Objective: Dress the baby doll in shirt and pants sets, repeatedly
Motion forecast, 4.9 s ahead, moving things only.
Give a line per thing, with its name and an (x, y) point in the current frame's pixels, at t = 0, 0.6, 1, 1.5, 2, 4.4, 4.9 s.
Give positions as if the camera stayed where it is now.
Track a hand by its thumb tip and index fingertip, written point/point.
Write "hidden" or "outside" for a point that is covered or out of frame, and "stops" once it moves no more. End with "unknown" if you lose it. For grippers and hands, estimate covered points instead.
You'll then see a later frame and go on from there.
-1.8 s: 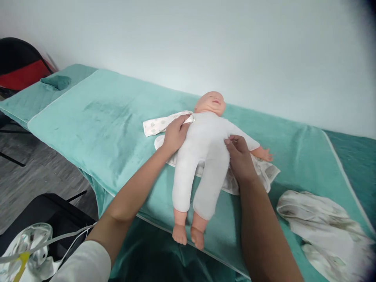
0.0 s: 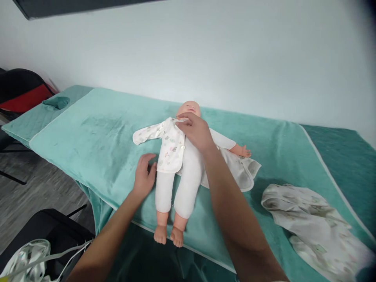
baby doll: (182, 157) (182, 154) (182, 155) (183, 155) (183, 155) (176, 146) (177, 144)
white patterned baby shirt: (175, 145) (177, 141) (177, 143) (178, 144) (179, 143) (203, 156) (208, 157)
left hand: (153, 161)/(155, 155) (134, 136)/(137, 127) (133, 138)/(138, 129) (140, 134)/(143, 133) (138, 133)/(141, 133) (206, 132)/(211, 134) (215, 134)/(217, 128)
right hand: (178, 124)/(178, 119) (183, 130)/(183, 117) (181, 128)/(183, 121) (184, 127)/(181, 123) (201, 123)/(198, 121) (264, 137)/(266, 151) (248, 143)/(238, 139)

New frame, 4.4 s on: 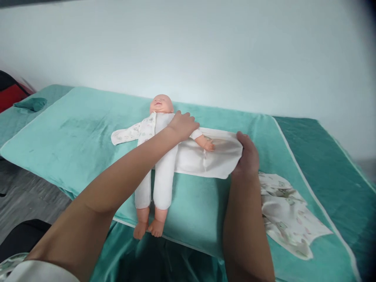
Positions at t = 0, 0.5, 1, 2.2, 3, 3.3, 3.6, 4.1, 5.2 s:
white patterned baby shirt: (185, 153) (188, 153) hidden (171, 141) (168, 139) (170, 140) (172, 139) (167, 137) (167, 139)
left hand: (186, 129)/(192, 131) (195, 131)/(197, 125) unknown
right hand: (235, 132)/(238, 144) (217, 138)/(211, 135) (188, 174)/(179, 144) (189, 147)/(189, 146) (217, 149)/(225, 145) (223, 147)/(228, 144) (227, 139)/(232, 136) (160, 166)/(151, 156) (160, 119)/(163, 114)

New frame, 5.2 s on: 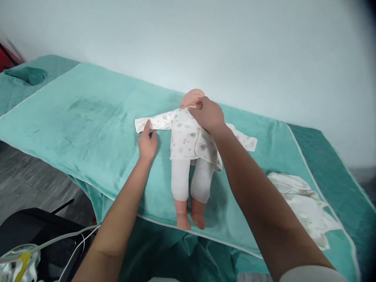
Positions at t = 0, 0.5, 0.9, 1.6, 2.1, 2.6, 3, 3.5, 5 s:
baby doll: (193, 146) (193, 146) (193, 146) (198, 130) (201, 132) (205, 140) stops
white patterned baby shirt: (194, 133) (194, 134) (196, 133) (200, 121) stops
white patterned baby pants: (305, 205) (305, 205) (305, 205) (305, 205) (305, 205) (305, 205) (305, 205) (263, 194) hidden
left hand: (153, 134)/(148, 121) (153, 134)/(150, 122) (161, 132)/(164, 129) (182, 125)/(176, 115) (176, 125)/(177, 124) (182, 129)/(178, 128) (175, 137)/(176, 136) (187, 158)/(185, 158) unknown
right hand: (192, 111)/(194, 105) (205, 110)/(202, 107) (227, 124)/(225, 127) (219, 134)/(217, 129) (240, 134)/(238, 132) (260, 145)/(265, 141) (294, 198)/(313, 187) (264, 180)/(269, 173) (268, 227)/(237, 191)

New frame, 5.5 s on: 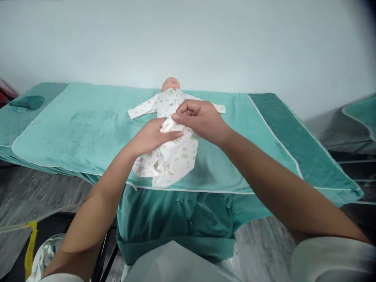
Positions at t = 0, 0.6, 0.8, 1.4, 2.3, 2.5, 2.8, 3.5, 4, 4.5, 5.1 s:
white patterned baby pants: (170, 153) (173, 148) (169, 149) (171, 147) (184, 167) (186, 161) (183, 151) (179, 135) (181, 121) (182, 120) (182, 125)
left hand: (185, 130)/(175, 130) (178, 134)/(179, 136) (168, 119)/(172, 121) (176, 136)/(177, 134) (188, 156)/(191, 156) (190, 153)/(190, 153) (194, 144)/(193, 138) (179, 124)/(178, 116) (178, 116)/(175, 113) (177, 111)/(173, 115) (180, 123)/(177, 124)
right hand: (170, 115)/(178, 122) (184, 110)/(173, 122) (171, 137)/(170, 143) (181, 141)/(176, 142) (191, 157)/(187, 156) (194, 156)/(190, 152) (195, 141)/(192, 139) (191, 124)/(193, 123) (177, 117)/(176, 120) (175, 123)/(177, 126) (180, 112)/(173, 114)

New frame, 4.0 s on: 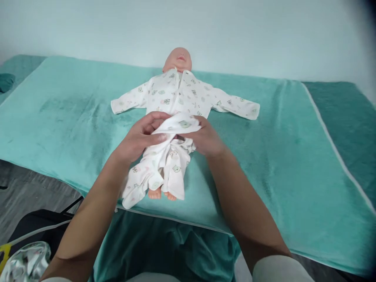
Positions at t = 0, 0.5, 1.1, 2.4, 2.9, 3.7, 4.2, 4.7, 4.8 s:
white patterned baby pants: (166, 155) (166, 152) (169, 159) (167, 190) (165, 181) (158, 166) (160, 164) (158, 158) (156, 160)
left hand: (168, 132)/(167, 119) (168, 121)/(164, 123) (172, 143)/(170, 136) (143, 200)/(145, 203) (142, 177)/(143, 180) (139, 127)/(137, 134) (141, 164)/(140, 176) (134, 137)/(132, 149) (130, 135)/(130, 146)
right hand: (169, 129)/(169, 131) (163, 144)/(170, 143) (175, 120)/(166, 120) (165, 167)/(165, 168) (162, 161)/(165, 161) (157, 156)/(162, 155) (158, 150)/(161, 151) (157, 147)/(159, 146) (154, 149)/(155, 145)

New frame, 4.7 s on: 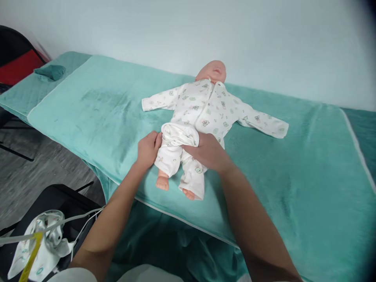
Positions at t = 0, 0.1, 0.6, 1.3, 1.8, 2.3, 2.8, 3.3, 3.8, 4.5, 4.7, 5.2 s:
white patterned baby shirt: (205, 107) (205, 107) (207, 105) (218, 112) (207, 101) stops
white patterned baby pants: (181, 155) (180, 156) (185, 159) (185, 159) (182, 160) (185, 155) (190, 144) (190, 146) (192, 140) (191, 143) stops
left hand: (161, 133)/(156, 143) (158, 130)/(156, 140) (185, 134)/(191, 126) (152, 119)/(150, 118) (168, 142)/(168, 137) (170, 136)/(168, 135) (171, 109)/(170, 116) (175, 134)/(182, 123) (185, 124)/(186, 117) unknown
right hand: (182, 144)/(183, 144) (180, 146)/(181, 142) (198, 132)/(201, 131) (260, 135)/(266, 144) (205, 160)/(209, 158) (215, 131)/(221, 134) (218, 114)/(221, 120) (211, 135)/(216, 131) (209, 123)/(211, 119) (211, 121)/(210, 123) (211, 124)/(211, 124) (209, 127)/(209, 120)

